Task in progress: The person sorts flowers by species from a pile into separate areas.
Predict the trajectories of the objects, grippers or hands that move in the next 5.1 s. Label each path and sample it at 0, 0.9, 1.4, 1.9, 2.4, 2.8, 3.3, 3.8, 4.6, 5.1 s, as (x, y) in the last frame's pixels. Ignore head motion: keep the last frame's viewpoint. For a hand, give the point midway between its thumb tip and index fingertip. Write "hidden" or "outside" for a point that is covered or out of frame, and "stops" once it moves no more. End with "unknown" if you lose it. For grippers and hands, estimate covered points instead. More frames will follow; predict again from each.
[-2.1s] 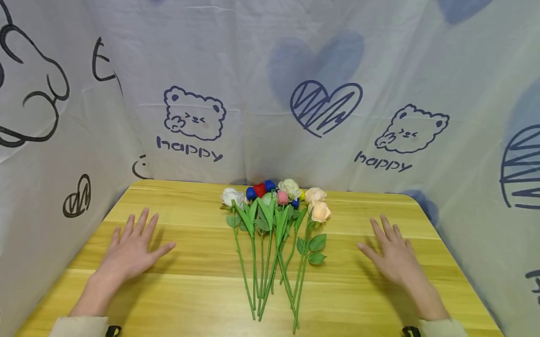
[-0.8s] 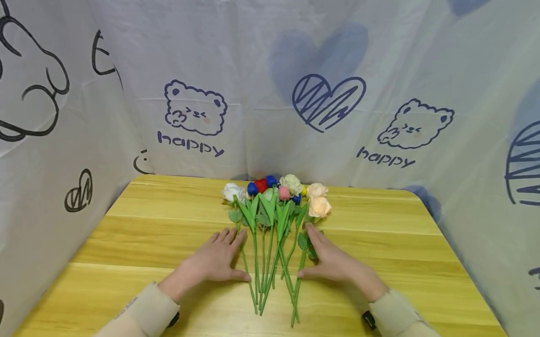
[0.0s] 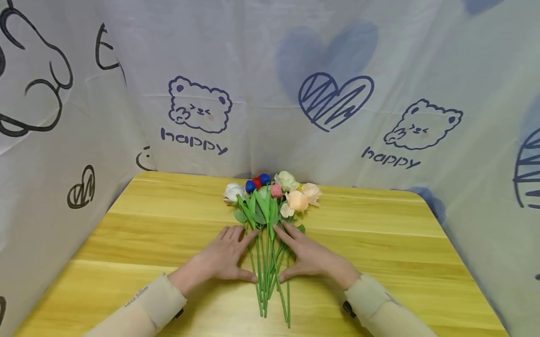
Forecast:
bunch of artificial flowers: (267, 227) (234, 227) (202, 224) (170, 217) (154, 209) stops
pink tulip: (272, 229) (237, 230) (205, 226) (171, 219) (154, 212) (154, 212) (155, 212) (155, 213) stops
peach rose with leaves: (287, 236) (250, 233) (220, 229) (187, 224) (173, 216) (175, 215) (179, 216) (180, 221) stops
pale peach rose with bare stem: (293, 225) (261, 223) (232, 220) (202, 215) (188, 209) stops
yellow tulip: hidden (249, 218) (219, 216) (191, 211) (178, 206) stops
left hand: (258, 248) (228, 248) (196, 245) (163, 239) (143, 232) (142, 232) (148, 220) (154, 213) (153, 231) (158, 230)
right hand: (274, 246) (242, 245) (206, 241) (173, 235) (155, 227) (156, 227) (162, 223) (178, 209) (190, 231) (180, 247)

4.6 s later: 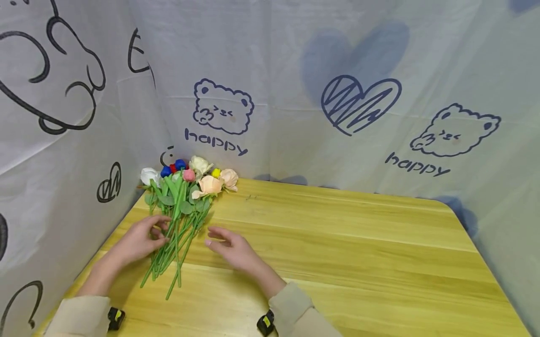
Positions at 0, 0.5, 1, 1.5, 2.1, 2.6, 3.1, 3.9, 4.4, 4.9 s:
pink tulip: (177, 211) (180, 212) (193, 211) (201, 207) (221, 203) (258, 197) (304, 201) (404, 229) (452, 242) (454, 244)
left hand: (174, 227) (179, 227) (195, 219) (204, 214) (223, 211) (230, 212) (207, 217) (200, 235) (197, 236) (198, 239)
right hand: (209, 230) (199, 245) (188, 252) (198, 247) (219, 241) (255, 237) (302, 241) (397, 265) (441, 274) (452, 276)

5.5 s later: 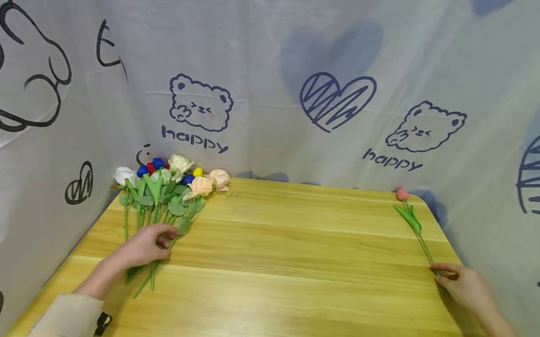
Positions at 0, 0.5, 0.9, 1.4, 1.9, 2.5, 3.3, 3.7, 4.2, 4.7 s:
peach rose with leaves: (181, 225) (185, 223) (190, 219) (188, 203) (214, 187) (260, 183) (274, 186) (281, 183) (313, 187) (329, 207)
left hand: (179, 240) (179, 241) (182, 235) (186, 220) (213, 207) (258, 202) (276, 208) (277, 206) (250, 202) (211, 207)
right hand: (423, 265) (424, 264) (424, 265) (413, 249) (364, 226) (293, 229) (273, 237) (279, 233) (307, 235) (326, 246)

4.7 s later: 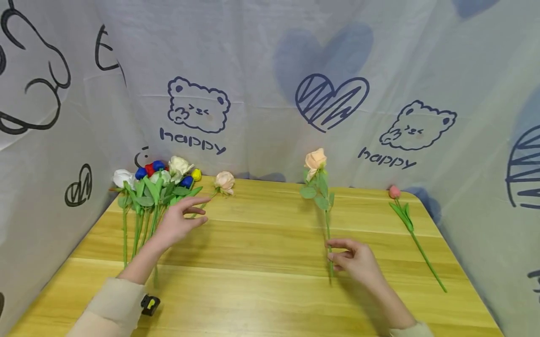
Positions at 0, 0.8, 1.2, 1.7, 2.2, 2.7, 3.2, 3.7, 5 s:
peach rose with leaves: (325, 204) (325, 220) stops
pale peach rose with bare stem: (194, 216) (194, 216) (196, 216) (195, 216) (199, 213) (205, 189) (233, 176) (262, 181) (287, 186)
left hand: (210, 207) (189, 225) (189, 229) (188, 228) (190, 224) (201, 208) (236, 196) (266, 203) (248, 204)
right hand: (323, 244) (327, 253) (327, 254) (327, 255) (327, 250) (324, 230) (297, 223) (271, 233) (293, 237)

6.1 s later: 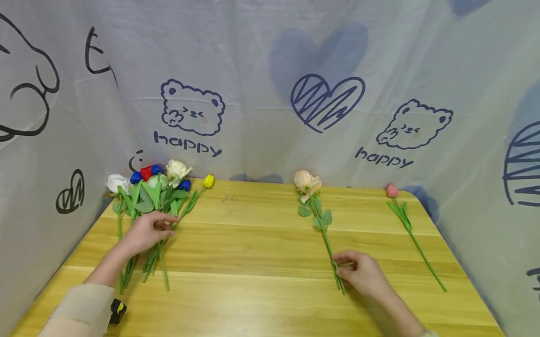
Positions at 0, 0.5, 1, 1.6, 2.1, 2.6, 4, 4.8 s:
yellow tulip: (183, 214) (183, 216) (187, 215) (195, 219) (194, 215) (196, 190) (266, 192) (270, 195)
left hand: (181, 223) (178, 228) (178, 228) (181, 230) (181, 228) (189, 210) (266, 213) (270, 214)
right hand: (330, 261) (327, 264) (327, 263) (328, 263) (328, 263) (331, 244) (266, 240) (272, 239)

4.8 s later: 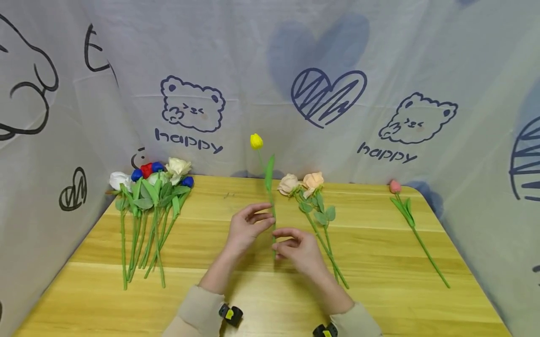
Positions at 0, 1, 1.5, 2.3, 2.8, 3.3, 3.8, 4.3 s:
yellow tulip: (270, 192) (335, 194) (377, 205) (402, 226) stops
blue tulip: (156, 205) (156, 205) (156, 205) (156, 205) (157, 208) (157, 208) (154, 195) (188, 182)
left hand: (271, 210) (203, 205) (162, 215) (165, 224) (163, 226) (162, 225) (166, 215) (202, 205)
right hand: (273, 236) (333, 238) (371, 245) (399, 255) (399, 253) (400, 253) (398, 243) (361, 224)

